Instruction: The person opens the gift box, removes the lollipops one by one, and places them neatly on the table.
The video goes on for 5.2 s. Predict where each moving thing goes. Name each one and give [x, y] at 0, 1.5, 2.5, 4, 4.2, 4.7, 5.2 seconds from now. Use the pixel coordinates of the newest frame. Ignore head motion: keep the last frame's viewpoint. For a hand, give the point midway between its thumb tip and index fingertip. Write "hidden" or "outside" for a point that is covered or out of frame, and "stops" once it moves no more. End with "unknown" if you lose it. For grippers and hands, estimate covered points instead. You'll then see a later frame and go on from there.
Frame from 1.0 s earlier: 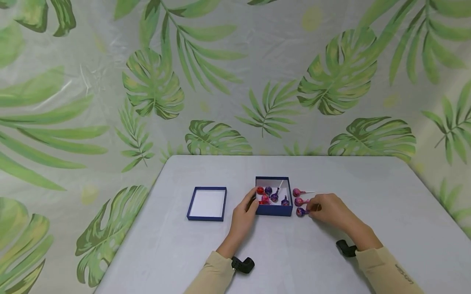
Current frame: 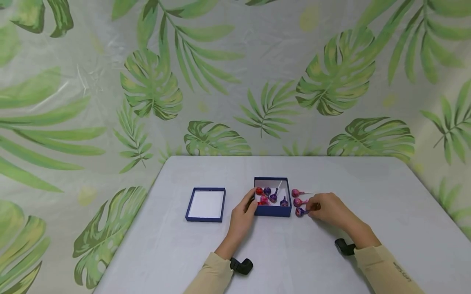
right hand: [310, 211] [316, 199] [287, 186] [281, 190] [282, 191] [283, 189] [287, 183]

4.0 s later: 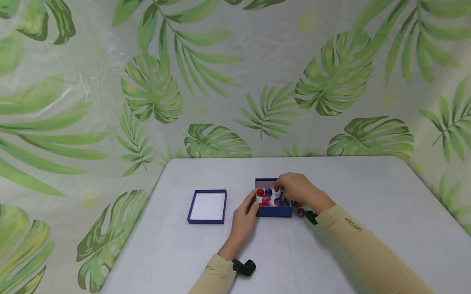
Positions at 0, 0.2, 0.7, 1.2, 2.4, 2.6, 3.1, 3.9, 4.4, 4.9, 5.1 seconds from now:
purple lollipop: [278, 201] [278, 201] [278, 195] [279, 195] [280, 189] [282, 186] [290, 190] [301, 210] [302, 218] [304, 222] [303, 223]
right hand: [282, 191] [282, 191] [284, 189] [287, 184] [290, 178] [292, 177] [304, 181] [317, 200] [317, 208] [318, 212] [320, 215]

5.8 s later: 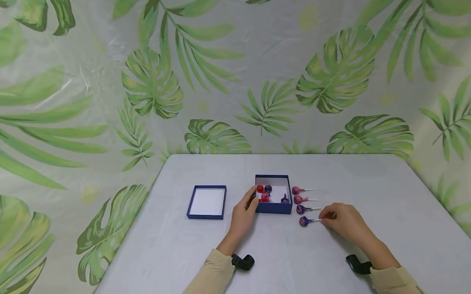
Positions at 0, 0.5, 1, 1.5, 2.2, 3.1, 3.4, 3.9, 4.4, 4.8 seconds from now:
right hand: [322, 219] [323, 220] [323, 219] [322, 219] [323, 210] [296, 191] [285, 189] [269, 192] [266, 196] [267, 197]

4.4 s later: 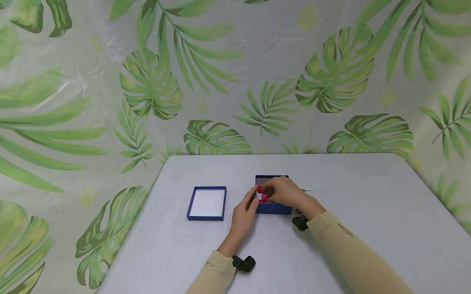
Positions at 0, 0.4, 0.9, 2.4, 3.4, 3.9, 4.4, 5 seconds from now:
bright pink lollipop: [266, 198] [265, 198] [266, 198] [268, 186] [286, 197] [295, 206] [302, 212] [306, 223]
right hand: [266, 196] [267, 197] [268, 198] [273, 185] [292, 197] [300, 206] [308, 212] [313, 223]

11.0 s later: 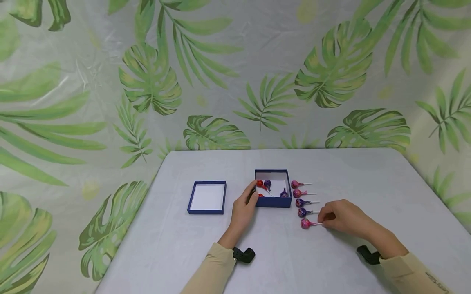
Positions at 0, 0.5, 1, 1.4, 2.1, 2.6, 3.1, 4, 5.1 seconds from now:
red lollipop: [261, 195] [261, 195] [261, 195] [261, 195] [261, 195] [256, 195] [255, 194] [260, 193] [274, 181]
right hand: [322, 222] [313, 199] [288, 186] [273, 186] [264, 194] [260, 194] [261, 193] [262, 190] [279, 176]

